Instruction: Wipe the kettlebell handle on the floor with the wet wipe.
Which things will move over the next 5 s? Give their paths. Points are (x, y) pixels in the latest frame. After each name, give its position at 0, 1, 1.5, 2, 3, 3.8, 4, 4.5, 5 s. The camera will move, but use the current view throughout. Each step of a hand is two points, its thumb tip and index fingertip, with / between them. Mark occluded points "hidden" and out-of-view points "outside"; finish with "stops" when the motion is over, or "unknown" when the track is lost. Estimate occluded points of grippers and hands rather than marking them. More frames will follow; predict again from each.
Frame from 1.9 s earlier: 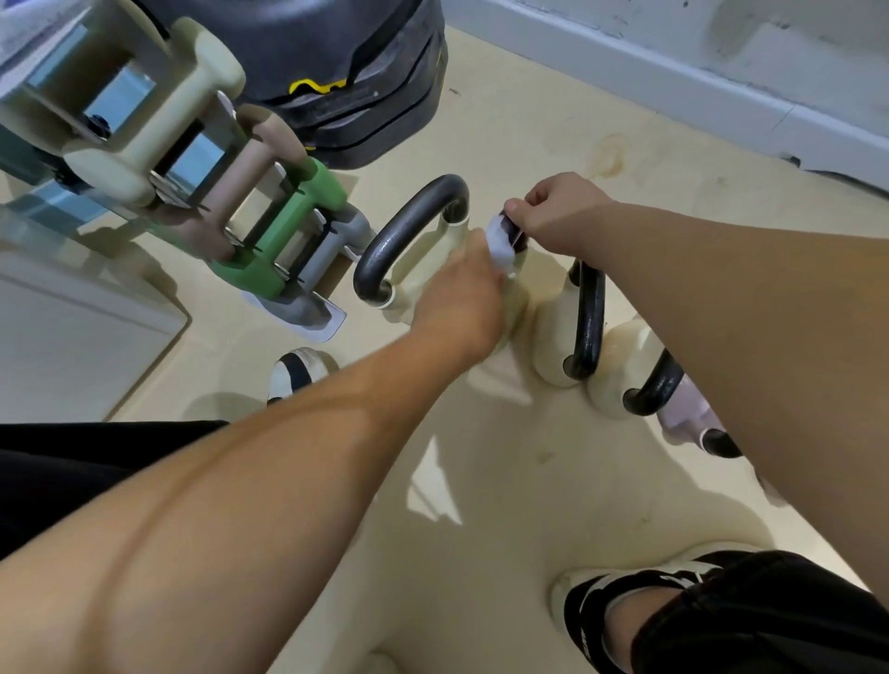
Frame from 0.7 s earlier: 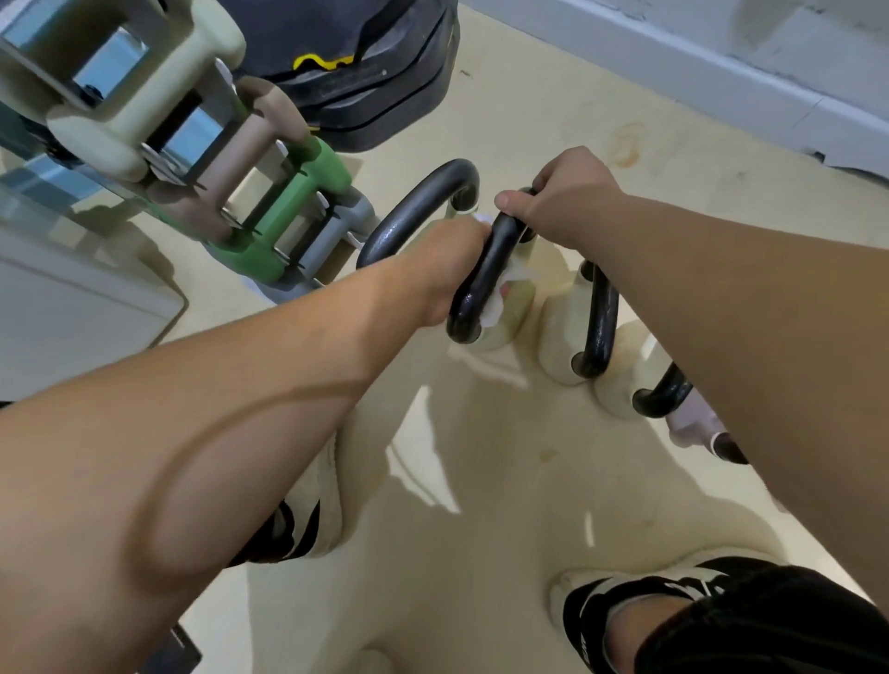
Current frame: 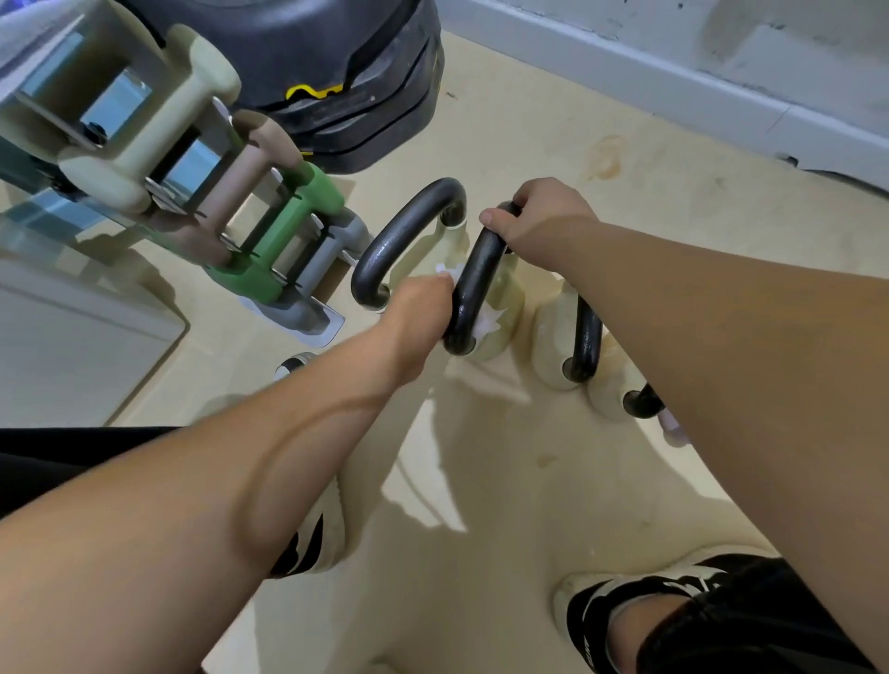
white wet wipe: (481, 317) (487, 318) (495, 317) (484, 294) (516, 248) (501, 270) (504, 277) (503, 316) (456, 312)
left hand: (449, 280)/(469, 304) (458, 262)/(476, 291) (472, 284)/(486, 299) (466, 241)/(481, 261) (466, 298)/(466, 271) (467, 297)/(472, 271) (467, 296)/(468, 268) (461, 319)/(472, 284) (421, 279)/(424, 274)
right hand: (484, 209)/(508, 225) (497, 201)/(513, 221) (511, 208)/(513, 225) (458, 222)/(455, 257) (515, 270)/(498, 273) (508, 282)/(486, 286) (483, 310)/(466, 307) (520, 298)/(514, 306) (514, 293)/(503, 304)

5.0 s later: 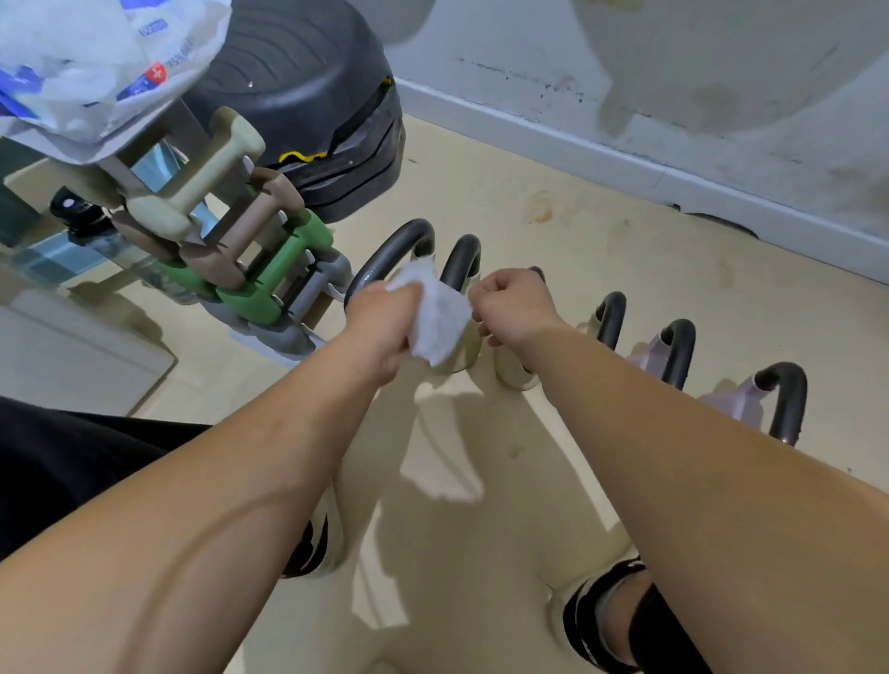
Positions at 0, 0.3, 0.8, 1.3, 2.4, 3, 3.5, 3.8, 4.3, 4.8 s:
white wet wipe: (436, 314) (430, 270) (486, 372) (484, 287) (554, 292) (536, 318) (533, 328) (531, 334) (547, 313) (527, 318)
left hand: (409, 288)/(409, 286) (432, 293)/(441, 273) (455, 354)/(462, 362) (462, 286)/(472, 292) (549, 306)/(549, 286) (531, 339)/(528, 300) (543, 310)/(550, 280) (527, 345)/(524, 308) (547, 301)/(548, 318) (533, 324)/(519, 325)
right hand: (480, 295)/(473, 302) (463, 287)/(457, 303) (571, 287)/(567, 306) (531, 338)/(530, 343) (581, 273)/(561, 280) (571, 282)/(563, 294) (569, 281)/(567, 281) (548, 277)/(549, 296) (540, 282)/(545, 292) (526, 284)/(533, 292)

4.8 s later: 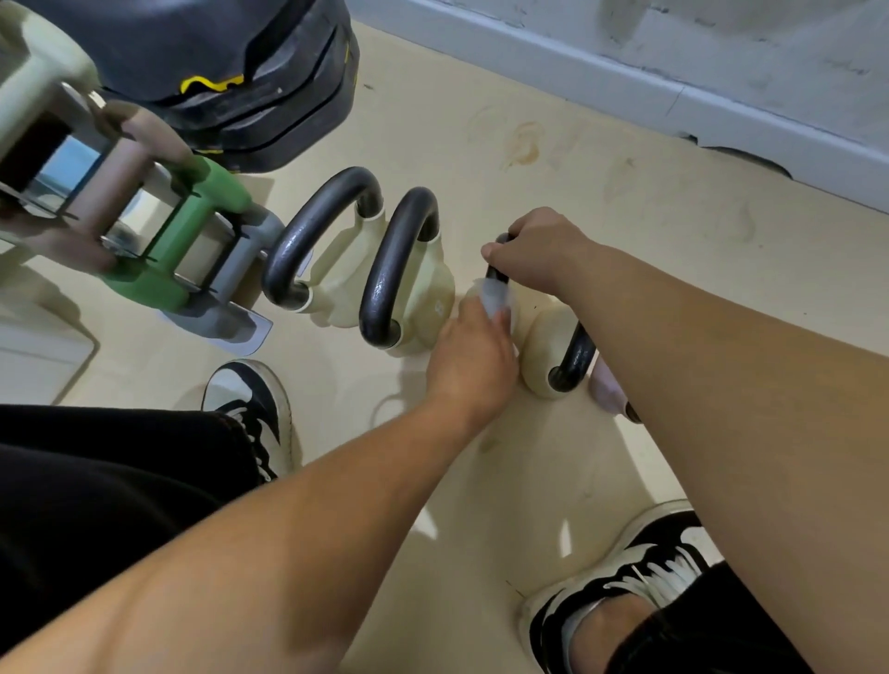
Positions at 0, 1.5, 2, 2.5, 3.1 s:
white wet wipe: (492, 296) hidden (520, 258) (502, 287) (491, 228)
right hand: (490, 253)/(500, 262) (539, 217)/(545, 223) (535, 200)/(521, 226) (530, 170)/(516, 219) (519, 191)/(518, 218)

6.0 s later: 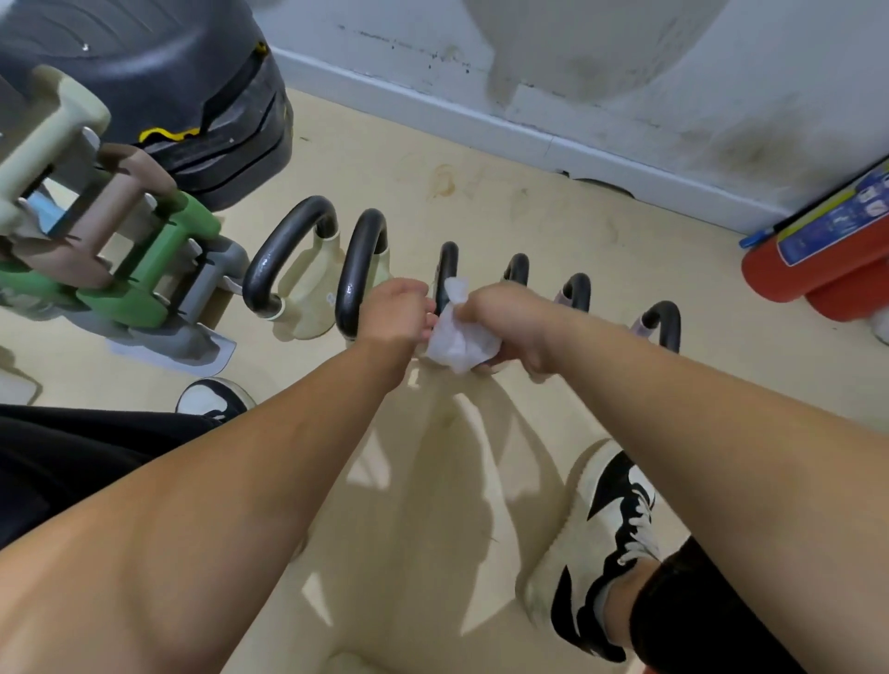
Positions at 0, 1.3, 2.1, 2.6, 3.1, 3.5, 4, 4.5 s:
white wet wipe: (458, 333) (534, 278) (539, 261) (521, 280) (520, 305) (530, 280) (502, 337) (518, 315)
left hand: (434, 295)/(448, 301) (545, 302)/(536, 329) (523, 276)/(522, 280) (519, 300)/(511, 289) (522, 317)/(496, 278) (523, 275)/(527, 306) (513, 350)/(489, 332) (532, 323)/(523, 307)
right hand: (457, 314)/(455, 314) (541, 253)/(524, 259) (538, 247)/(539, 257) (531, 249)/(527, 258) (531, 247)/(530, 260) (515, 251)/(523, 263) (512, 249)/(525, 258) (508, 250)/(525, 255)

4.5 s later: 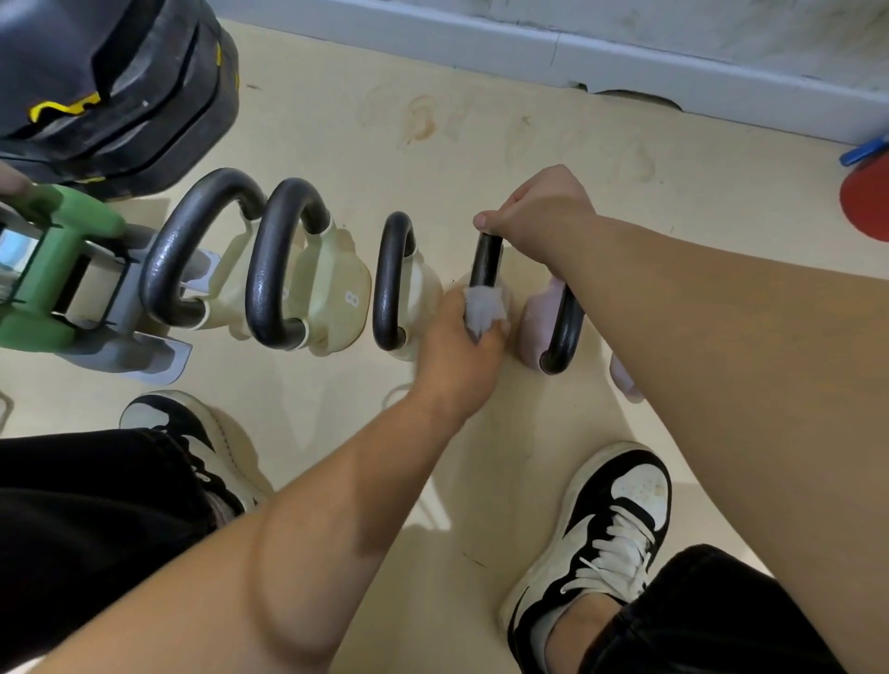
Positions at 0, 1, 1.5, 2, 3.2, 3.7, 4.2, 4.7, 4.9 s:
white wet wipe: (483, 310) (487, 294) hidden hidden (449, 250) (502, 214) (461, 222) (479, 207) (469, 245)
left hand: (502, 320)/(490, 299) (498, 297)/(485, 300) unknown

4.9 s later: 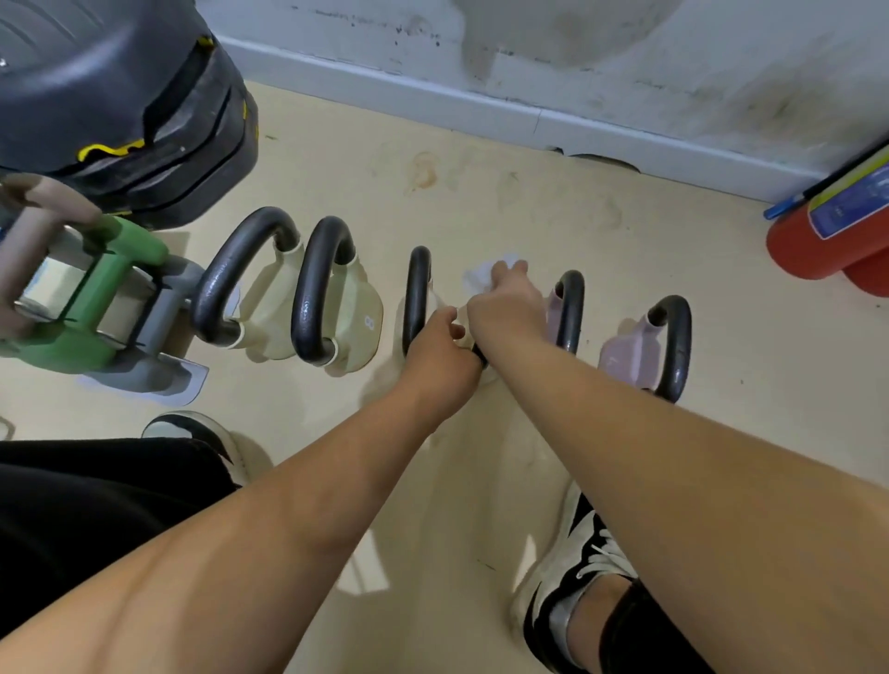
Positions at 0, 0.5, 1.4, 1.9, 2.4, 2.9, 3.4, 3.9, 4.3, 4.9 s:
white wet wipe: (486, 274) (511, 386) (526, 259) (604, 300) (583, 301) (583, 303) (577, 306) (580, 337) (580, 323) (576, 331)
left hand: (471, 357)/(461, 319) (468, 371)/(480, 327) (522, 265)/(525, 281) (610, 306)/(610, 296) (581, 307)/(574, 313) (580, 315)/(573, 318) (577, 279)/(584, 302) (577, 341)/(561, 348) (585, 318)/(568, 343) (585, 315)/(567, 339)
right hand: (490, 303)/(491, 276) (512, 352)/(498, 351) (607, 262)/(603, 280) (606, 275)/(585, 279) (600, 266)/(593, 273) (600, 266)/(591, 281) (609, 263)/(587, 277) (592, 300)/(581, 311) (592, 296)/(581, 312) (594, 300)/(576, 330)

